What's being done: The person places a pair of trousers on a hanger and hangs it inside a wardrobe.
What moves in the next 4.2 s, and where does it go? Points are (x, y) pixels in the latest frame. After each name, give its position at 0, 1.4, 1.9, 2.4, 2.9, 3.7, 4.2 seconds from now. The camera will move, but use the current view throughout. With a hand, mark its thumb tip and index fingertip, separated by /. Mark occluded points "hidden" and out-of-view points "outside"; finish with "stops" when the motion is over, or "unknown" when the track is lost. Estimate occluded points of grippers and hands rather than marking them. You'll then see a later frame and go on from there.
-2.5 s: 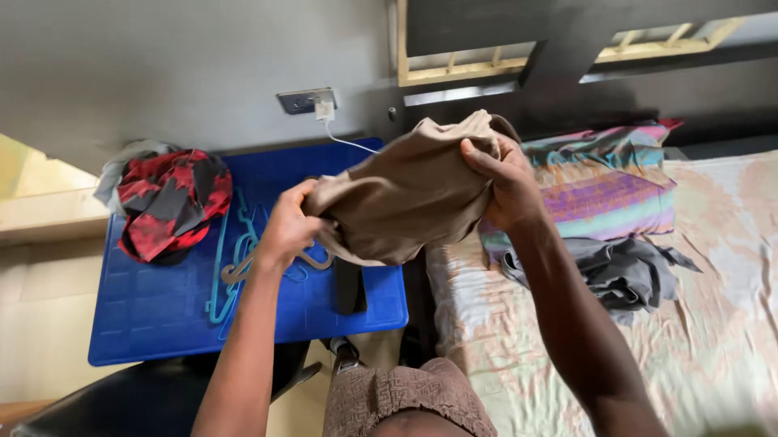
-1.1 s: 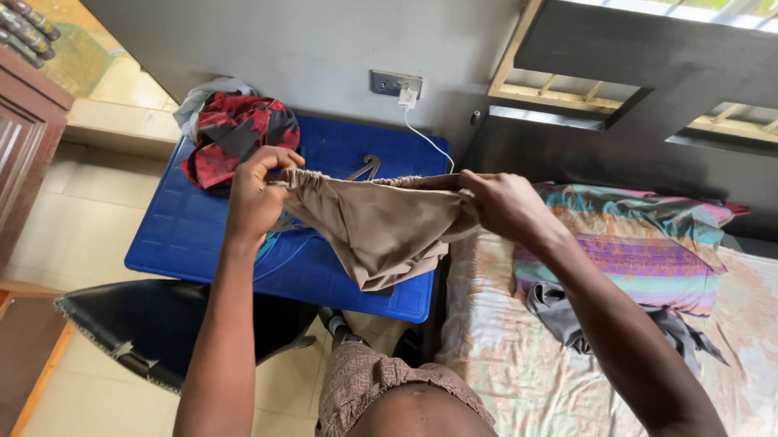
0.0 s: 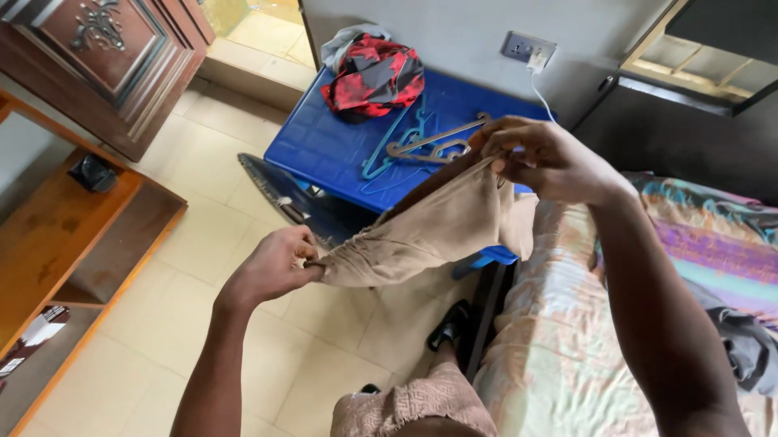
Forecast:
khaki trousers: (438, 225) (201, 352) (212, 349) (242, 378) (196, 236) (238, 386) (236, 354)
left hand: (322, 272)/(312, 262) (88, 430)/(84, 382) (74, 407)/(52, 397) outside (152, 331)/(183, 310) (191, 378)/(196, 322) (197, 352)/(212, 321)
right hand: (491, 174)/(472, 160) (302, 213)/(280, 216) (286, 226)/(271, 223) (322, 253)/(308, 255) (285, 219)/(273, 238) (257, 318)/(243, 308) (274, 346)/(276, 335)

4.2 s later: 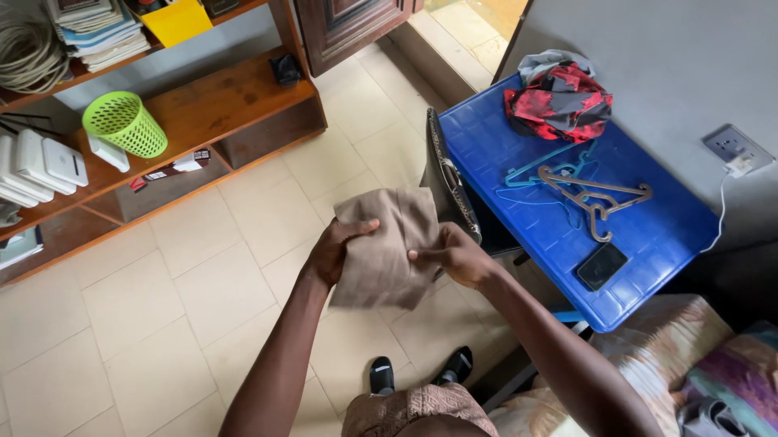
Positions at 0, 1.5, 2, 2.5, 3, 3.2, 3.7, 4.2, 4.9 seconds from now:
khaki trousers: (387, 249) (495, 275) (591, 239) (641, 228) (653, 225) (646, 227) (636, 220) (623, 217) (629, 223)
left hand: (378, 228)/(386, 215) (480, 219)/(493, 211) (577, 198)/(551, 209) (627, 184)/(623, 202) (635, 169)/(634, 179) (624, 165)/(624, 179) (617, 184)/(616, 179) (624, 172)/(626, 171) (627, 177)/(629, 177)
right hand: (412, 261)/(413, 255) (555, 262)/(550, 256) (643, 229)/(642, 224) (701, 212)/(700, 204) (712, 199)/(712, 194) (707, 199)/(708, 191) (702, 203)/(707, 196) (679, 226)/(690, 213) (680, 227)/(682, 225)

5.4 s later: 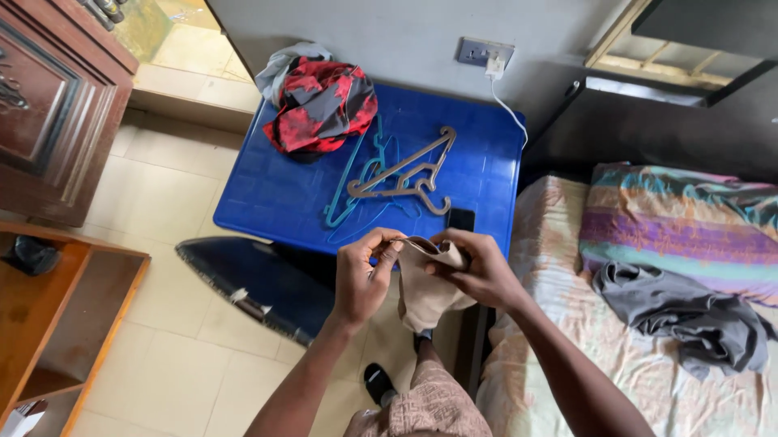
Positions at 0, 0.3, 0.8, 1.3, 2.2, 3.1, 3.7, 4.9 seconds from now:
khaki trousers: (425, 289) (451, 224) (463, 188) (466, 181) (455, 177) (444, 191) (443, 200) (387, 306)
teal plastic hanger: (359, 176) (359, 176) (359, 176) (359, 176) (359, 173) (367, 138) (363, 107) (367, 257)
brown plastic hanger: (407, 176) (407, 176) (407, 176) (409, 171) (408, 177) (447, 175) stops
thin blue wire hanger: (368, 215) (368, 215) (368, 215) (368, 215) (368, 215) (382, 178) (390, 166) (390, 166)
left hand: (399, 239)/(403, 238) (417, 167)/(419, 167) (414, 186)/(419, 179) (412, 189)/(412, 176) (381, 187)/(368, 166) (371, 152)/(370, 134) (368, 122)/(361, 114) (361, 273)/(364, 253)
right hand: (429, 272)/(431, 245) (444, 203)/(449, 194) (461, 147)/(465, 143) (469, 146)/(473, 147) (445, 145)/(447, 144) (427, 158)/(429, 153) (428, 168)/(432, 163) (376, 273)/(373, 255)

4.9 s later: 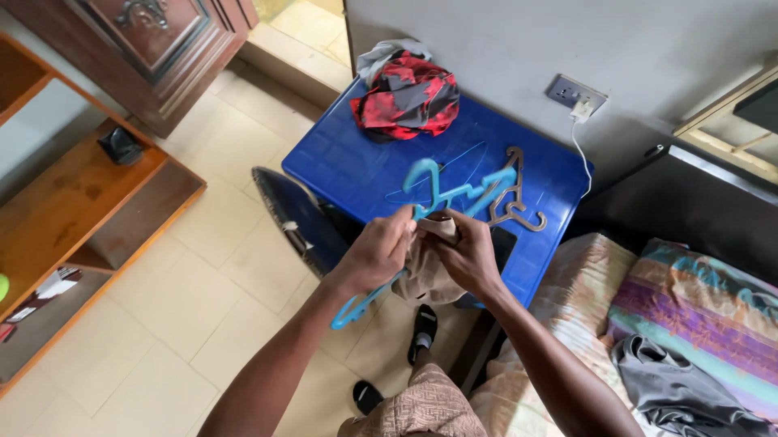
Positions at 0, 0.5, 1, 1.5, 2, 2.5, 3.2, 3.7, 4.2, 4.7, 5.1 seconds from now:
khaki trousers: (425, 269) (371, 331) (361, 337) (353, 299) (371, 285) (342, 310) (347, 301) (336, 277) (311, 270) (323, 270) (339, 348)
teal plastic hanger: (425, 218) (366, 268) (365, 278) (404, 277) (418, 279) (381, 246) (366, 259) (367, 301) (394, 291) (406, 272) (363, 298)
left hand: (416, 229)/(423, 216) (320, 277)/(338, 264) (313, 315)/(333, 281) (356, 261)/(339, 244) (343, 247)/(346, 250) (313, 240)/(319, 243) (319, 257)/(319, 256) (261, 217)/(278, 240) (112, 229)/(138, 208) (147, 318)/(154, 314) (260, 283)/(259, 280)
right hand: (427, 237)/(428, 221) (382, 261)/(419, 247) (370, 218)/(415, 213) (359, 207)/(371, 201) (394, 209)/(384, 208) (397, 241)/(384, 251) (387, 244)/(383, 263) (386, 287)/(385, 297) (414, 267)/(423, 284) (424, 240)/(441, 260) (370, 265)/(399, 278)

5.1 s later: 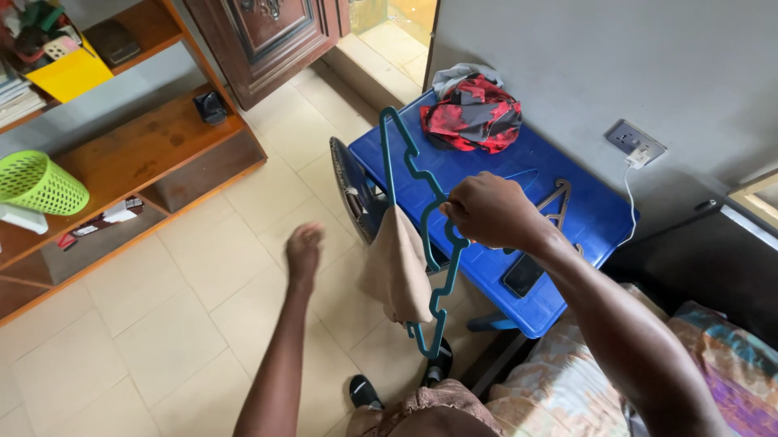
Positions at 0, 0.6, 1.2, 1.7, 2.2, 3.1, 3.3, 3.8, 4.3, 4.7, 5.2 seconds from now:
khaki trousers: (399, 269) (398, 282) (368, 261) (374, 282) (395, 301) (368, 270) (369, 266) (371, 251) (377, 264) (371, 294) (334, 302)
teal plastic hanger: (435, 225) (442, 226) (434, 253) (447, 229) (431, 242) (416, 255) (418, 254) (424, 241) (413, 243) (363, 264) (321, 243)
left hand: (321, 227)/(319, 226) (410, 228)/(384, 234) (357, 174)/(340, 202) (354, 247)/(342, 237) (398, 256)/(375, 258) (354, 196)/(345, 220) (350, 195)/(347, 221) (329, 192)/(339, 202) (342, 210)/(337, 206) (360, 231)/(348, 225) (293, 234)/(325, 222)
right hand: (444, 204)/(464, 223) (451, 206)/(470, 220) (444, 227)/(460, 246) (457, 204)/(475, 224) (439, 228)/(459, 236) (427, 243)/(444, 246) (429, 239)/(448, 244) (437, 230)/(451, 234) (426, 227)/(443, 233) (370, 246)/(359, 253) (333, 207)/(335, 200)

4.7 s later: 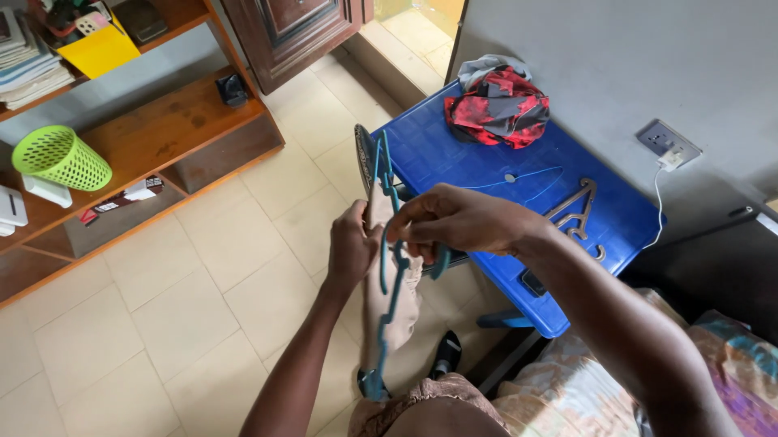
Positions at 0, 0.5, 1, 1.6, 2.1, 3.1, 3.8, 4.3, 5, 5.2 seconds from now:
khaki trousers: (395, 285) (362, 292) (369, 254) (342, 239) (345, 235) (384, 247) (290, 272) (156, 318) outside outside
teal plastic hanger: (391, 255) (355, 232) (393, 174) (386, 168) (373, 171) (351, 178) (260, 206) (106, 256) outside outside
left hand: (384, 221)/(373, 215) (323, 221)/(352, 210) (222, 260)/(266, 245) (410, 252)/(401, 243) (445, 253)/(440, 258) (346, 224)/(343, 211) (194, 276)/(192, 259) (66, 316)/(11, 310) outside outside
right hand: (401, 237)/(387, 244) (369, 196)/(372, 188) (416, 121)/(418, 134) (410, 128)/(413, 142) (396, 133)/(400, 153) (359, 138)/(363, 153) (240, 171)/(252, 182) (85, 213)/(102, 220) outside outside

